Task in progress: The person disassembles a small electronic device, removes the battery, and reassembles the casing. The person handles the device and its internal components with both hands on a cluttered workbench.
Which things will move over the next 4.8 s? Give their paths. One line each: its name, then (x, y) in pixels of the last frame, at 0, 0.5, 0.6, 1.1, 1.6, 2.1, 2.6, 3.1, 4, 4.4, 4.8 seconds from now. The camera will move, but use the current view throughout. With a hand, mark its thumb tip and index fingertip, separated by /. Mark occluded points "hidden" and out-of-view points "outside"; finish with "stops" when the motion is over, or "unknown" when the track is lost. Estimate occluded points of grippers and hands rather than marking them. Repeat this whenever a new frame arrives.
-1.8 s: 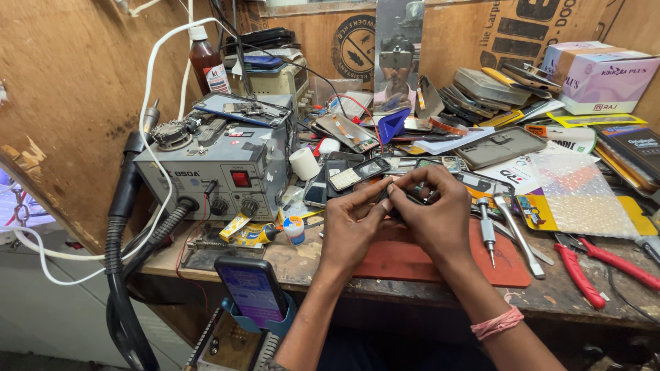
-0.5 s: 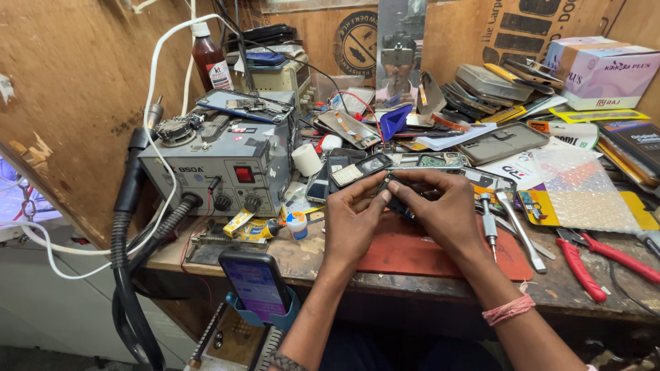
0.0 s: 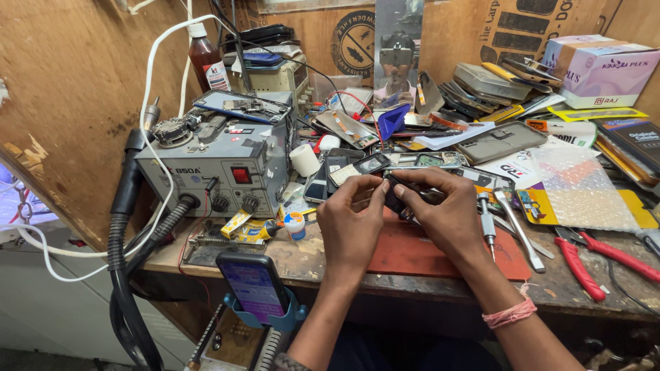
left hand: (385, 185)/(381, 183) (382, 185)/(379, 180) (382, 185)/(379, 180) (381, 186)/(375, 183) (385, 188)/(378, 180) (384, 184)/(381, 177) (382, 184)/(375, 169) stops

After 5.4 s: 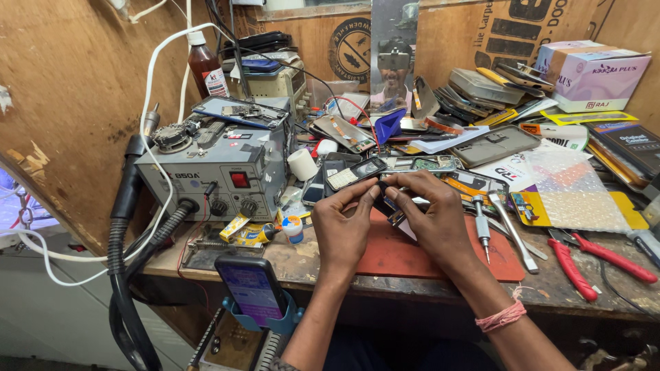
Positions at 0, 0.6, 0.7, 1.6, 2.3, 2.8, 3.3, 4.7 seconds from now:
small black opened mobile phone: (395, 211) (395, 211) (396, 211) (395, 212) (395, 214) (397, 215) (399, 217) (410, 215)
left hand: (376, 189)/(372, 177) (379, 191)/(378, 176) (379, 190)/(377, 178) (378, 191)/(378, 175) (376, 192)/(377, 180) (380, 194)/(378, 176) (372, 189)/(374, 177) (376, 209)/(375, 187)
right hand: (390, 194)/(386, 179) (387, 194)/(390, 179) (386, 195)/(390, 180) (388, 194)/(390, 179) (387, 198)/(389, 180) (389, 195)/(390, 179) (396, 190)/(394, 178) (405, 228)/(421, 202)

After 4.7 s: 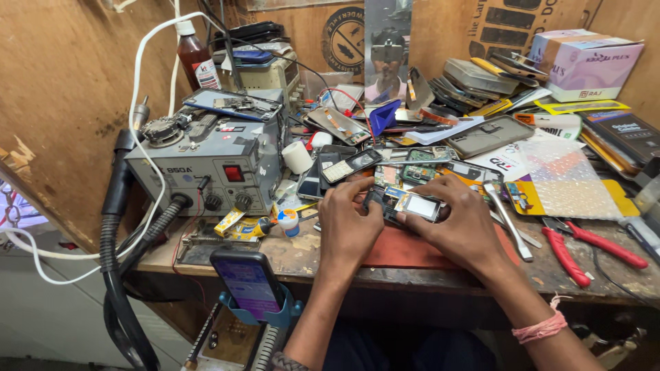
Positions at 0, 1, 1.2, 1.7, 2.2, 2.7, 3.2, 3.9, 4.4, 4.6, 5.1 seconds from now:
small black opened mobile phone: (405, 205) (402, 219) stops
left hand: (372, 200)/(370, 178) (375, 219)/(368, 205) (374, 218)/(366, 209) (389, 222)/(367, 204) (366, 220)/(371, 211) (384, 223)/(365, 215) (363, 212)/(366, 207) (376, 219)/(363, 215) (396, 228)/(374, 206) (401, 230)/(376, 205) (378, 219)/(375, 216)
right hand: (400, 219)/(417, 193) (405, 229)/(406, 206) (405, 229)/(407, 208) (405, 232)/(404, 206) (403, 232)/(401, 204) (401, 230)/(402, 206) (403, 233)/(402, 206) (402, 230)/(404, 206) (403, 232)/(404, 205) (408, 231)/(404, 205) (402, 231)/(402, 205)

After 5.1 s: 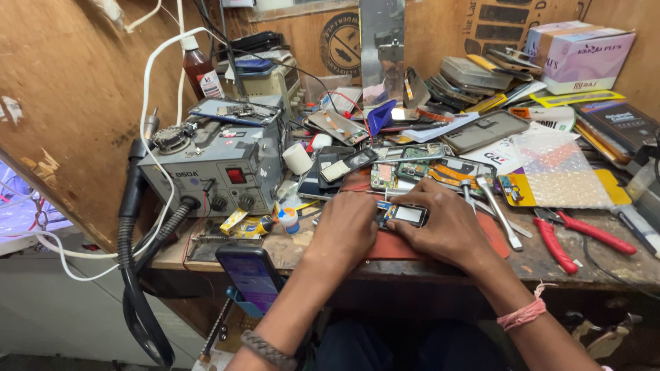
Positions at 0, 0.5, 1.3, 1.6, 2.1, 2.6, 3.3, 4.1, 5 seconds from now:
left hand: (370, 215)/(368, 212) (379, 211)/(364, 203) (363, 227)/(376, 209) (365, 223)/(373, 213) (363, 230)/(374, 212) (366, 231)/(376, 213) (373, 234)/(377, 214) (370, 234)/(376, 215) (368, 218)/(367, 216)

